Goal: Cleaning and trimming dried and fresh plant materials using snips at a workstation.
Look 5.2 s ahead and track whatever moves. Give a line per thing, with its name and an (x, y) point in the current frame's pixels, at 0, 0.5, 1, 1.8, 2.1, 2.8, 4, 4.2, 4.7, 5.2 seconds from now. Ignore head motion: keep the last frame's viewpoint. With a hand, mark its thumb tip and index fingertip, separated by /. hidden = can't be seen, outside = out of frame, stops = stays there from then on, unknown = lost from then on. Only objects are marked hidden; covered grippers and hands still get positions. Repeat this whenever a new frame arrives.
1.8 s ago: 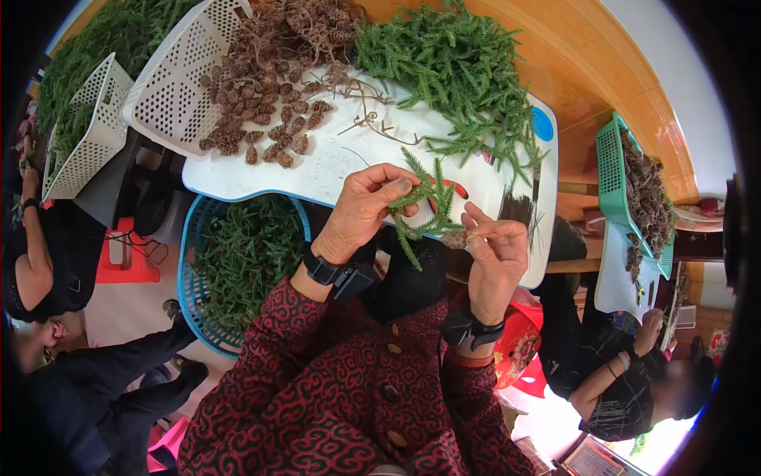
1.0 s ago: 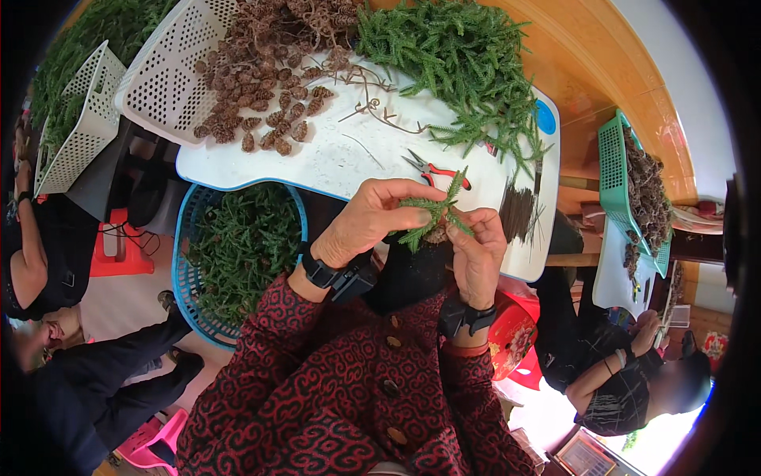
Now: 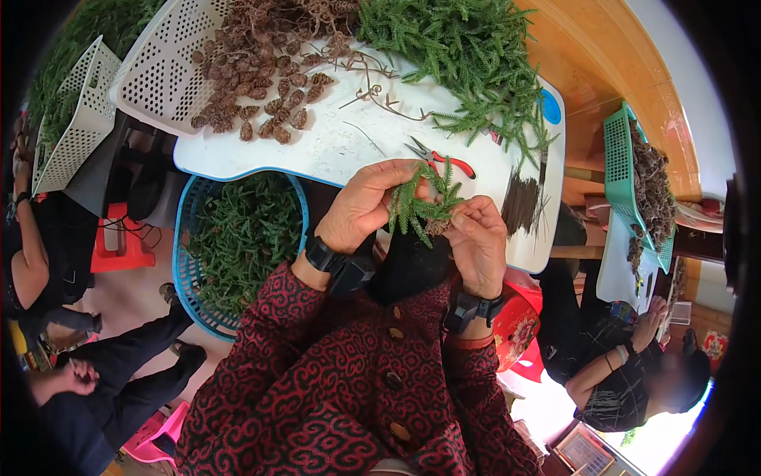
green fir sprig with small pine cone: (428, 205) (437, 191) (436, 189) (424, 193) (434, 194) (437, 186) (432, 203) (426, 207) stops
left hand: (404, 168)/(421, 165) (409, 170)/(433, 158) (408, 185)/(423, 162) (402, 173)/(413, 160) (403, 176)/(414, 153) (420, 207)/(426, 191) (415, 203)/(427, 197) (412, 200)/(431, 194) (408, 200)/(428, 194) (410, 202)/(426, 201)
right hand: (461, 219)/(471, 206) (471, 215)/(471, 199) (463, 218)/(470, 203) (442, 231)/(456, 224) (445, 222)/(459, 214) (448, 214)/(459, 206) (443, 224)/(456, 216) (442, 223)/(454, 213) (438, 223)/(444, 216) (435, 219)/(443, 213)

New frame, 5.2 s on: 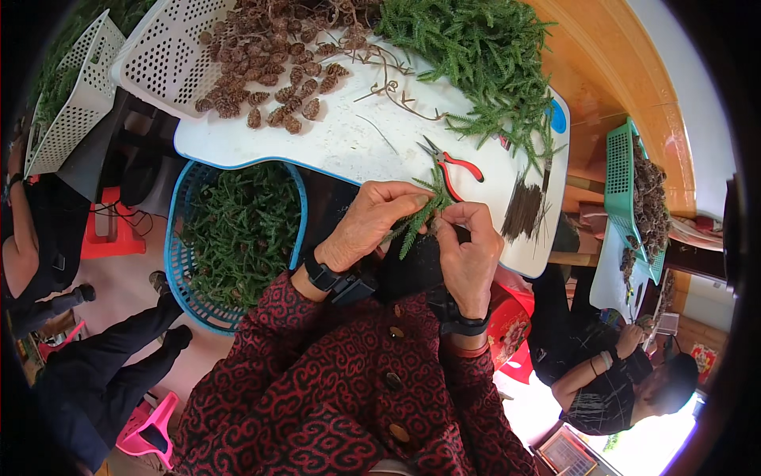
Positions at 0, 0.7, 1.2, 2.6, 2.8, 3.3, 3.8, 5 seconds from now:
left hand: (420, 201)/(436, 201) (427, 205)/(436, 202) (428, 210)/(438, 209) (431, 216)/(435, 216) (429, 222)/(431, 218) (430, 227)/(430, 218) (430, 223)/(428, 222) (425, 217)/(424, 212)

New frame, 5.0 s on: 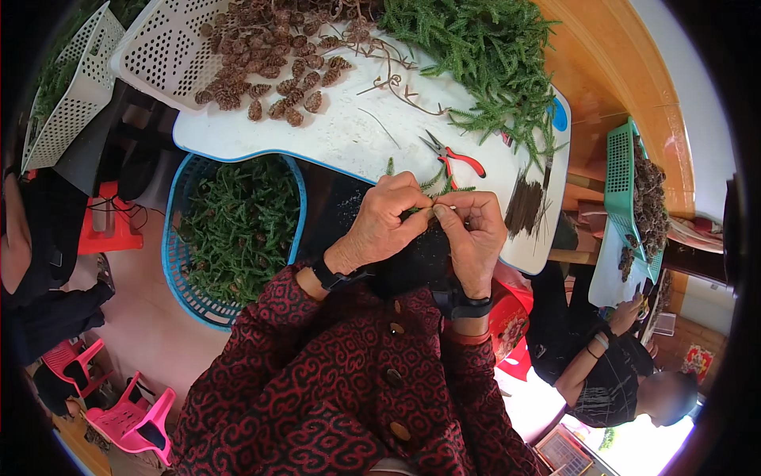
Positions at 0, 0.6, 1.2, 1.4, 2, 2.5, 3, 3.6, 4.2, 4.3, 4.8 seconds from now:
green fir sprig with small pine cone: (435, 194) (432, 222) (423, 233) (423, 234) (420, 237) (421, 238) (438, 204) (434, 219) (426, 231) (427, 230) (425, 223)
left hand: (427, 212)/(426, 207) (432, 223)/(431, 219) (427, 229)/(425, 226) (426, 233)/(423, 228) (425, 237)/(427, 229) (421, 232)/(421, 227) (427, 220)/(430, 217) (425, 217)/(428, 211) (424, 227)/(429, 226) (426, 224)/(429, 222) (425, 211)/(426, 212)
right hand: (444, 208)/(454, 199) (445, 217)/(462, 216) (442, 223)/(447, 214) (441, 224)/(446, 209) (445, 227)/(447, 200) (443, 227)/(448, 200) (443, 218)/(459, 197) (449, 216)/(460, 190) (446, 221)/(452, 193) (445, 218)/(452, 192) (448, 213)/(459, 190)

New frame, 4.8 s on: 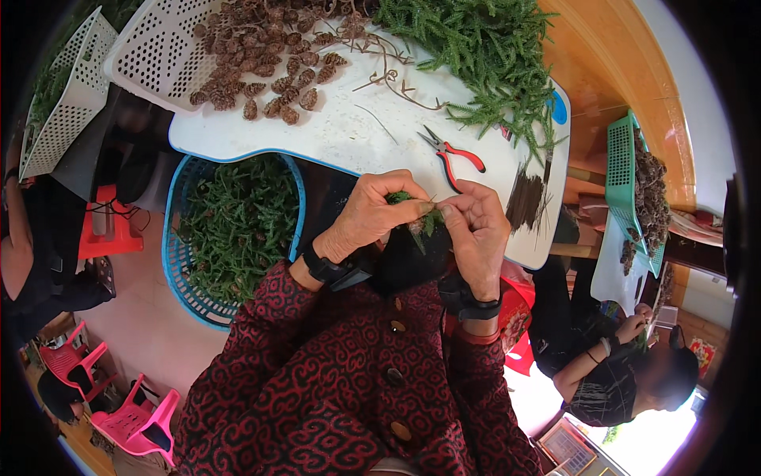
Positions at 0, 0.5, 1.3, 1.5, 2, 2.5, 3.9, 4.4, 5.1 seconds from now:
green fir sprig with small pine cone: (424, 219) (424, 234) (427, 219) (427, 216) (433, 202) (422, 200) (410, 198) stops
red-handled pliers: (446, 149) (446, 149) (446, 149) (446, 149) (446, 149) (446, 149) (446, 219) (441, 217) (438, 219)
left hand: (425, 207)/(426, 208) (424, 211)/(428, 215) (428, 213)/(428, 209) (427, 213)/(427, 210) (426, 217)/(426, 214) (418, 206)/(416, 199) (401, 198)/(405, 191) (401, 201)/(407, 188) (396, 206)/(402, 191)
right hand: (448, 209)/(459, 186) (446, 211)/(453, 187) (444, 207)/(456, 183) (443, 206)/(456, 183) (441, 204)/(455, 195) (445, 195)/(457, 181) (459, 245)/(459, 220) (452, 244)/(453, 218) (449, 246)/(448, 220)

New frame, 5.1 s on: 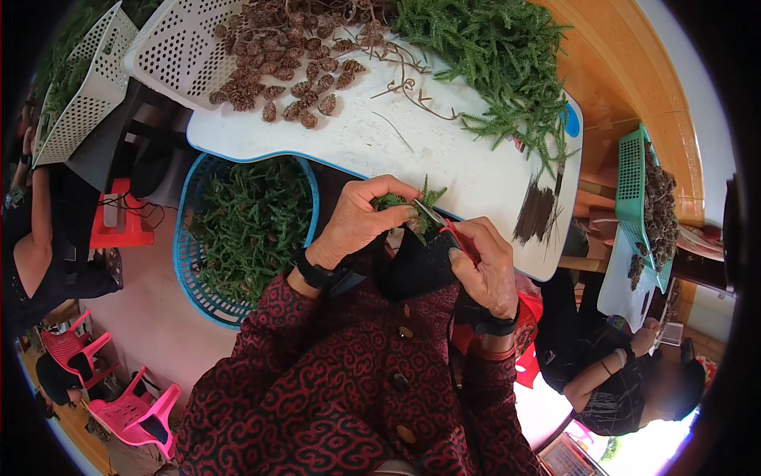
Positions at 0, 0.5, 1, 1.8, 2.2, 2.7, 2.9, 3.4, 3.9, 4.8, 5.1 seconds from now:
green fir sprig with small pine cone: (419, 208) (419, 208) (422, 207) (429, 200) (429, 200) (430, 200) (429, 205) (428, 206) (427, 206) (433, 224) (431, 221)
red-handled pliers: (449, 227) (446, 232) (450, 236) (453, 236) (455, 236) (458, 233) (462, 235) (461, 233) (461, 235) (463, 248) (462, 247)
left hand: (409, 213)/(415, 198) (408, 217)/(420, 195) (413, 222)/(428, 194) (419, 215)/(426, 200) (422, 215)/(424, 201) (420, 215)/(425, 203) (417, 213)/(422, 198) (417, 216)/(418, 198) (418, 218)/(419, 197) (420, 227)/(436, 204) (418, 226)/(431, 204)
right hand: (460, 254)/(460, 229) (463, 253)/(457, 236) (473, 248)/(457, 248) (479, 230)/(446, 252) (480, 231)/(447, 250) (472, 261)/(466, 240) (476, 263)/(479, 233) (473, 264)/(481, 230) (470, 264)/(480, 230) (472, 270)/(481, 242) (472, 268)/(479, 242)

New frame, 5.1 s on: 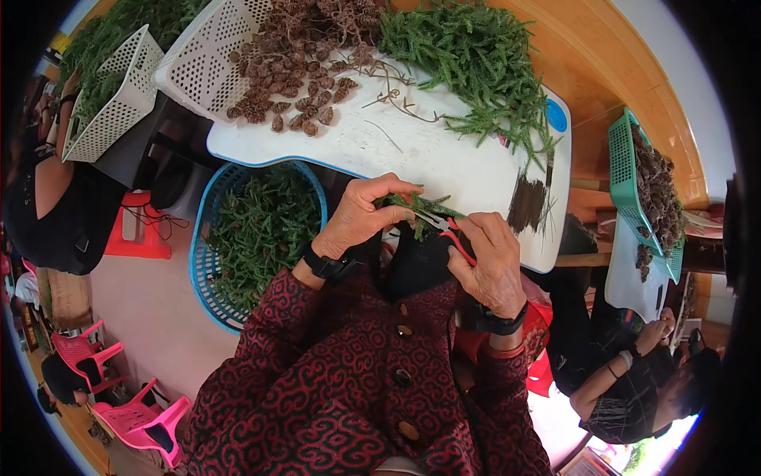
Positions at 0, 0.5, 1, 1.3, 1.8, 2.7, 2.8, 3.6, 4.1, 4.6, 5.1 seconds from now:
green fir sprig with small pine cone: (420, 211) (421, 209) (416, 208) (396, 204) (308, 202) hidden hidden hidden hidden hidden hidden
red-handled pliers: (447, 227) (445, 224) (447, 224) (462, 200) (431, 157) stops
left hand: (408, 216)/(419, 194) (411, 212)/(417, 197) (413, 201)/(416, 192) (391, 187)/(394, 179) (287, 190)/(289, 182) (310, 195)/(309, 187) (322, 190)/(321, 181) (352, 170)/(352, 164) (348, 152)/(346, 146) (327, 131)/(322, 116) (334, 127)/(330, 112)
right hand: (461, 251)/(463, 223) (460, 246)/(461, 217) (464, 244)/(465, 215) (471, 223)/(475, 198) (439, 173)/(442, 151) (488, 217)/(489, 212) (491, 218)/(493, 213) (519, 210)/(525, 217) (523, 209)/(527, 215) stops

